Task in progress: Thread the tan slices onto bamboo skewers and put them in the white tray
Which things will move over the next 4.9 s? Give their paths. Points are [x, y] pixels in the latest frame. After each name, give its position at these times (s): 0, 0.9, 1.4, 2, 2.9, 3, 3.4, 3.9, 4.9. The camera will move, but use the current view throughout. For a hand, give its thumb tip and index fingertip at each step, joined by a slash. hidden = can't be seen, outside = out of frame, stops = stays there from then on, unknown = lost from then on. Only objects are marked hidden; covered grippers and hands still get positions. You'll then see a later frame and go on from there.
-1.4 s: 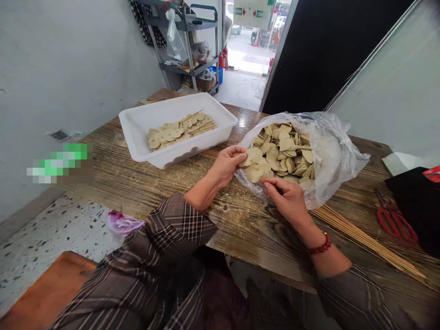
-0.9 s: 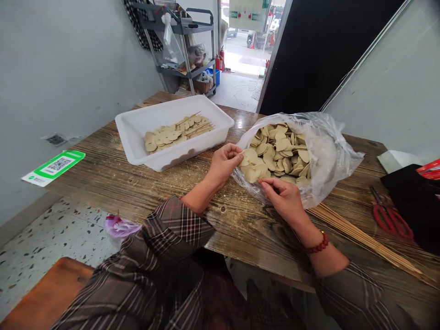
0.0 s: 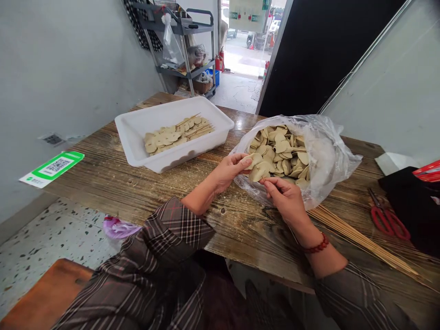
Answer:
bamboo skewer with tan slices: [260, 172] [256, 171] [253, 170] [257, 172] [279, 159] [279, 159] [279, 161] [259, 173] [256, 175]
tan oval slice: hidden hidden hidden hidden hidden hidden [255, 163] [239, 151] [238, 148]
left hand: [255, 161]/[254, 161] [248, 154]/[254, 157] [253, 156]/[253, 157] [260, 161]/[261, 160] [249, 172]/[250, 166] [248, 173]/[249, 167] [248, 173]/[249, 173] [238, 150]/[235, 148] [238, 150]/[235, 147]
right hand: [264, 183]/[259, 183] [264, 184]/[258, 185] [261, 186]/[255, 185] [263, 183]/[260, 188] [284, 171]/[278, 174] [283, 171]/[278, 175] [282, 171]/[277, 176] [265, 185]/[262, 190] [262, 186]/[260, 191]

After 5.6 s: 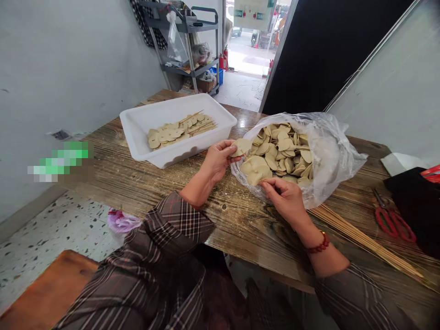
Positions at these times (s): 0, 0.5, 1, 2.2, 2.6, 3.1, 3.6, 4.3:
bamboo skewer with tan slices: [257, 172] [256, 173] [256, 173] [257, 171] [255, 171] [253, 168] [254, 169] [260, 164]
tan oval slice: [241, 147] [240, 147] [244, 149] [249, 152] [249, 152] [245, 150] [248, 152] [252, 149]
left hand: [240, 147]/[237, 146] [238, 146]/[235, 145] [241, 149]/[238, 148] [249, 154]/[247, 147] [251, 150]/[252, 150] [248, 147]/[248, 148] [253, 152]/[253, 151] [258, 156]/[261, 155]

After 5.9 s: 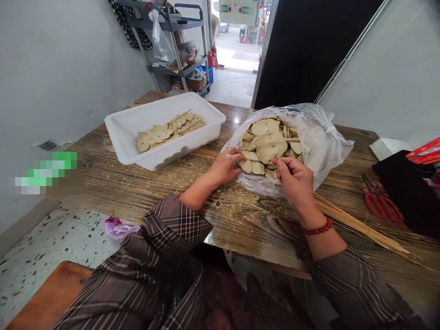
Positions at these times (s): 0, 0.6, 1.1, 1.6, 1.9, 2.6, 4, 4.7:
bamboo skewer with tan slices: hidden [268, 147] [268, 148] [256, 155] [250, 159] [242, 167] stops
tan oval slice: hidden [262, 129] [261, 130] [247, 141] [240, 146] [232, 154] stops
tan oval slice: hidden hidden [247, 157] [230, 149] [218, 141] [216, 134] [221, 139] [221, 140]
left hand: [240, 170]/[247, 163] [245, 171]/[248, 165] [245, 158]/[243, 165] [226, 142]/[226, 143] [221, 141]/[216, 142] [216, 138]/[212, 134] [224, 144]/[219, 141] [219, 141]/[217, 141]

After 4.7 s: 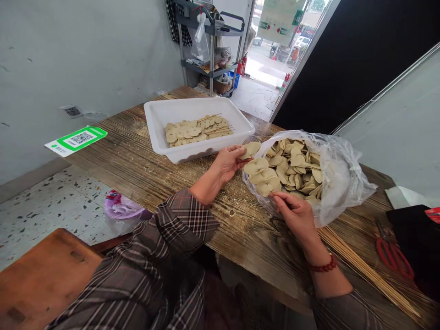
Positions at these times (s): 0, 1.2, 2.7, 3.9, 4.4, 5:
left hand: [247, 150]/[245, 150] [246, 149]/[244, 149] [251, 154]/[249, 152] [252, 148]/[256, 150] [256, 152]/[257, 150] [259, 156]/[258, 156]

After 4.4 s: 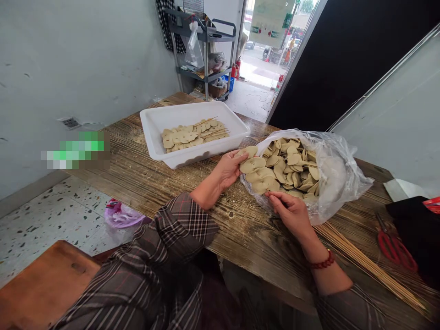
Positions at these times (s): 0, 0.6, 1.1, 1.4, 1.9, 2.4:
bamboo skewer with tan slices: [260, 177] [259, 177] [259, 177] [263, 168] [261, 173] [263, 174]
left hand: [252, 153]/[254, 151] [256, 156]/[254, 156] [256, 157]/[255, 156] [258, 156]/[262, 158] [264, 167]/[263, 165] [264, 172]/[267, 168]
right hand: [270, 198]/[264, 196] [270, 197]/[264, 196] [269, 195]/[263, 195] [274, 193]/[266, 192] [272, 196]/[266, 194] [276, 197]/[275, 192]

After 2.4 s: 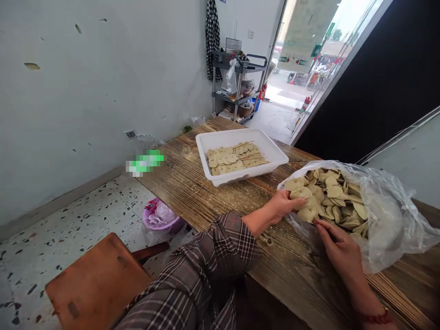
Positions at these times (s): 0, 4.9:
left hand: [312, 201]/[310, 196] [307, 212]/[309, 211]

